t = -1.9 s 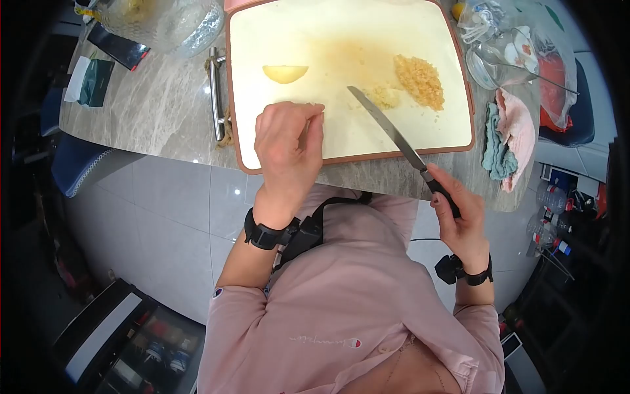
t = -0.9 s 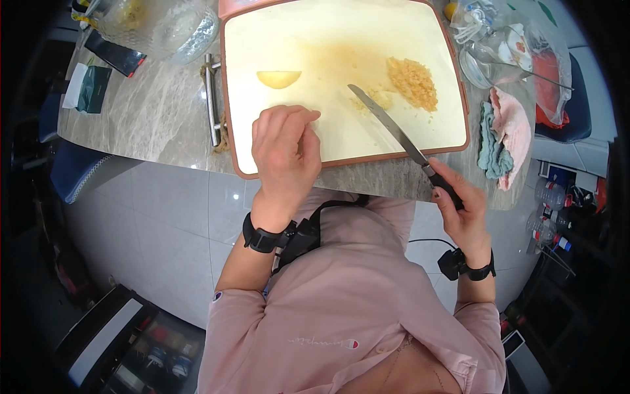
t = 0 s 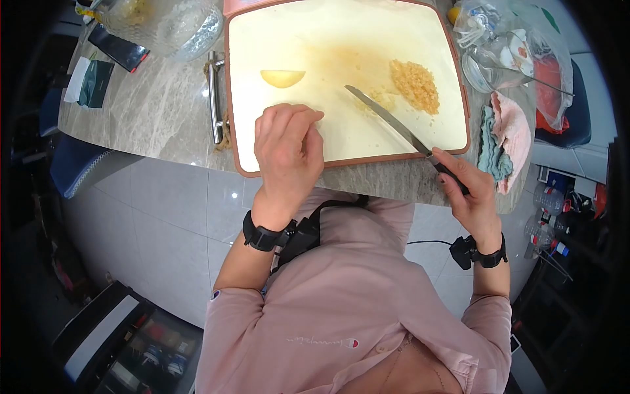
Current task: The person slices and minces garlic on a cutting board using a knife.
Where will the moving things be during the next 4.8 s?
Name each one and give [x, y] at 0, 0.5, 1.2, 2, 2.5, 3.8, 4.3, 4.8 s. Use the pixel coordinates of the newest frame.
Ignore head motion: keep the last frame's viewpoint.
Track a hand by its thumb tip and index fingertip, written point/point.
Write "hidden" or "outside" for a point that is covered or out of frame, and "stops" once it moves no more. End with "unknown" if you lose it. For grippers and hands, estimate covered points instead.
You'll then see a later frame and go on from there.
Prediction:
black-handled kitchen knife: [409, 137] [406, 139] [408, 147] [423, 137] [406, 155] [402, 124] [422, 137] [425, 137]
pale yellow peeled wedge: [282, 78] [282, 78] [282, 78] [282, 78] [280, 77] [311, 110] [348, 114] [351, 111]
left hand: [306, 128]/[318, 115] [306, 127]/[318, 115] [309, 126]/[318, 114] [347, 108]/[348, 100] [299, 83]/[296, 50] [314, 125]/[311, 94] [352, 127]/[356, 101] [360, 126]/[360, 110]
right hand: [441, 177]/[435, 148] [440, 176]/[431, 148] [441, 185]/[434, 158] [444, 181]/[447, 152] [428, 192]/[426, 165] [421, 166]/[421, 132] [434, 184]/[439, 154] [437, 191]/[443, 161]

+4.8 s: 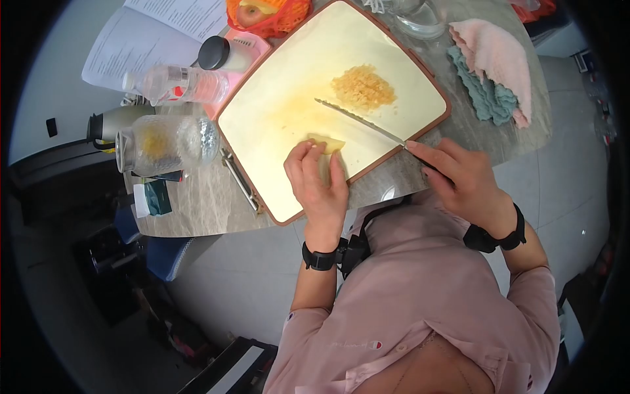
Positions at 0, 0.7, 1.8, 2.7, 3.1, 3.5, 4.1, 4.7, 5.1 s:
black-handled kitchen knife: [384, 133] [402, 118] [451, 138] [437, 145] [386, 156] [374, 165] stops
left hand: [333, 154]/[322, 145] [305, 116]/[369, 98] [344, 86]/[348, 71] [331, 90]/[333, 75] [314, 157]/[310, 152] [324, 159]/[322, 150] stops
right hand: [429, 172]/[410, 146] [445, 142]/[423, 120] [492, 174]/[476, 148] [475, 188]/[462, 154] [436, 188]/[415, 160] [425, 195]/[399, 170] [430, 202]/[399, 171] [433, 208]/[401, 172] [428, 207]/[397, 172]

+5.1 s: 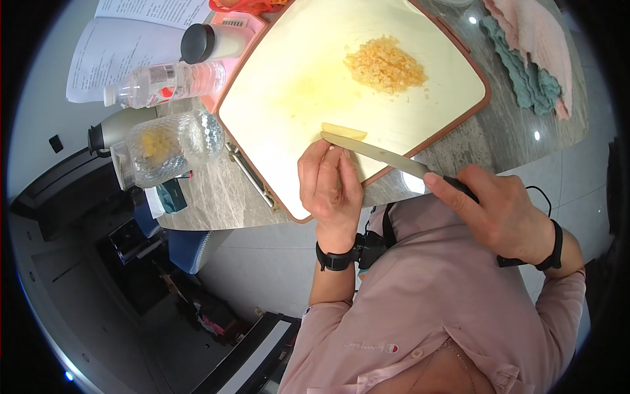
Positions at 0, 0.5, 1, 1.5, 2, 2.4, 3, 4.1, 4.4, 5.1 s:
black-handled kitchen knife: [402, 162] [390, 154] [394, 148] [403, 166] [397, 162] [387, 158] [389, 158] [385, 159] [378, 154] [394, 154]
bunch of thin pale slices: hidden hidden [356, 132] [366, 149] [360, 146] [350, 142] [357, 149] [353, 149] [348, 147] [370, 151]
right hand: [462, 212]/[431, 175] [451, 201]/[416, 166] [459, 188]/[429, 159] [463, 213]/[434, 179] [459, 212]/[427, 175] [448, 209]/[415, 171] [456, 197]/[421, 166] [447, 211]/[410, 171] [438, 203]/[400, 163] [456, 198]/[425, 165]

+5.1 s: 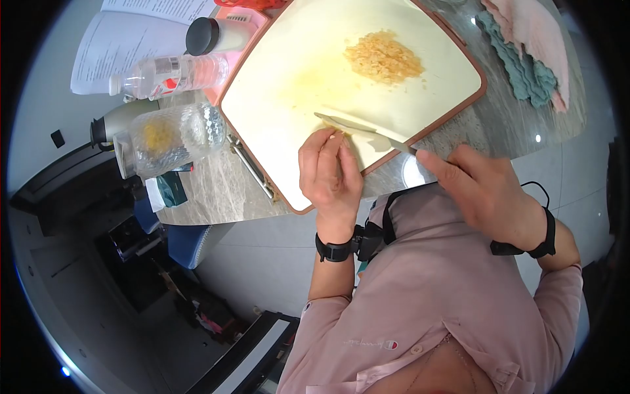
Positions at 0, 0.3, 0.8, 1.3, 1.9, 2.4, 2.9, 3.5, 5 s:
black-handled kitchen knife: [392, 143] [396, 155] [389, 153] [367, 137] [379, 117] [386, 127] [385, 128] [383, 128] [438, 81]
pale yellow peeled wedge: [340, 128] [341, 125] [340, 124] [339, 123] [342, 120] [299, 143] stops
bunch of thin pale slices: [369, 140] [368, 149] [362, 146] [343, 134] [350, 130] [356, 127] [346, 118] [350, 116] [342, 122]
left hand: [340, 142]/[337, 132] [338, 145]/[336, 133] [341, 145]/[338, 135] [342, 146]/[340, 136] [353, 135]/[348, 122] [379, 162]/[381, 146] [338, 143]/[343, 125] [350, 138]/[360, 107] [334, 133]/[337, 113]
right hand: [455, 187]/[423, 152] [458, 203]/[426, 165] [452, 205]/[418, 163] [428, 184]/[389, 144] [436, 152]/[409, 127] [437, 157]/[407, 139] [439, 159]/[408, 141] [438, 159]/[408, 142] [482, 133]/[472, 104]

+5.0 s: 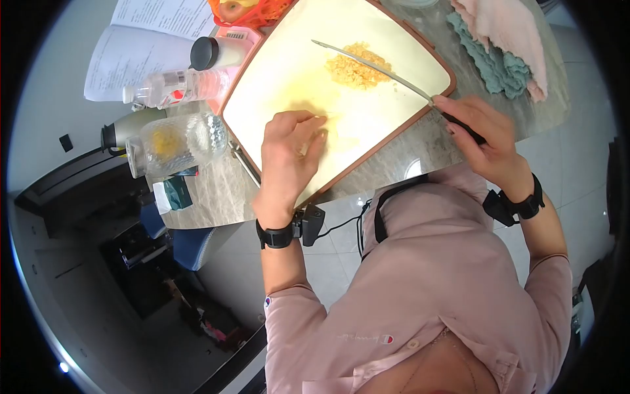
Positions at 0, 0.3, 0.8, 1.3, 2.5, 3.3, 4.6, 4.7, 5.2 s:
bunch of thin pale slices: [325, 126] [330, 120] [325, 116] [316, 125] [307, 113] [326, 125] [345, 136] stops
left hand: [318, 137]/[320, 118] [323, 131]/[325, 109] [317, 130]/[315, 113] [304, 130]/[300, 128] [290, 118]/[288, 107] [313, 130]/[315, 116] [330, 144]/[336, 131] [329, 143]/[331, 130] [330, 153]/[328, 141]

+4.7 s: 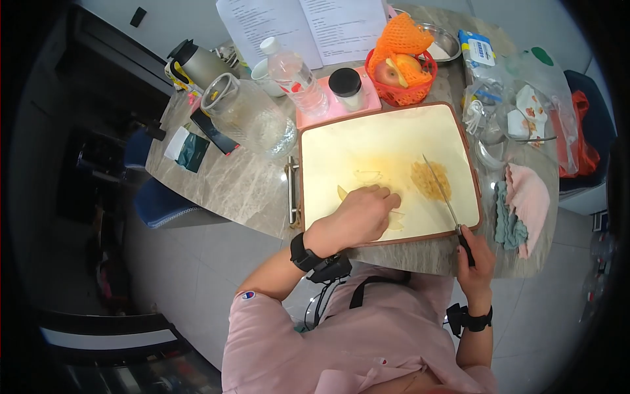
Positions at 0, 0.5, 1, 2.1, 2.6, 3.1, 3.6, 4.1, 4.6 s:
left hand: [383, 216]/[390, 208] [379, 223]/[386, 215] [386, 218]/[392, 208] [389, 214]/[391, 206] [384, 215]/[391, 206] [396, 216]/[395, 206] [392, 218]/[392, 210] [390, 217]/[393, 206] [386, 219]/[389, 204]

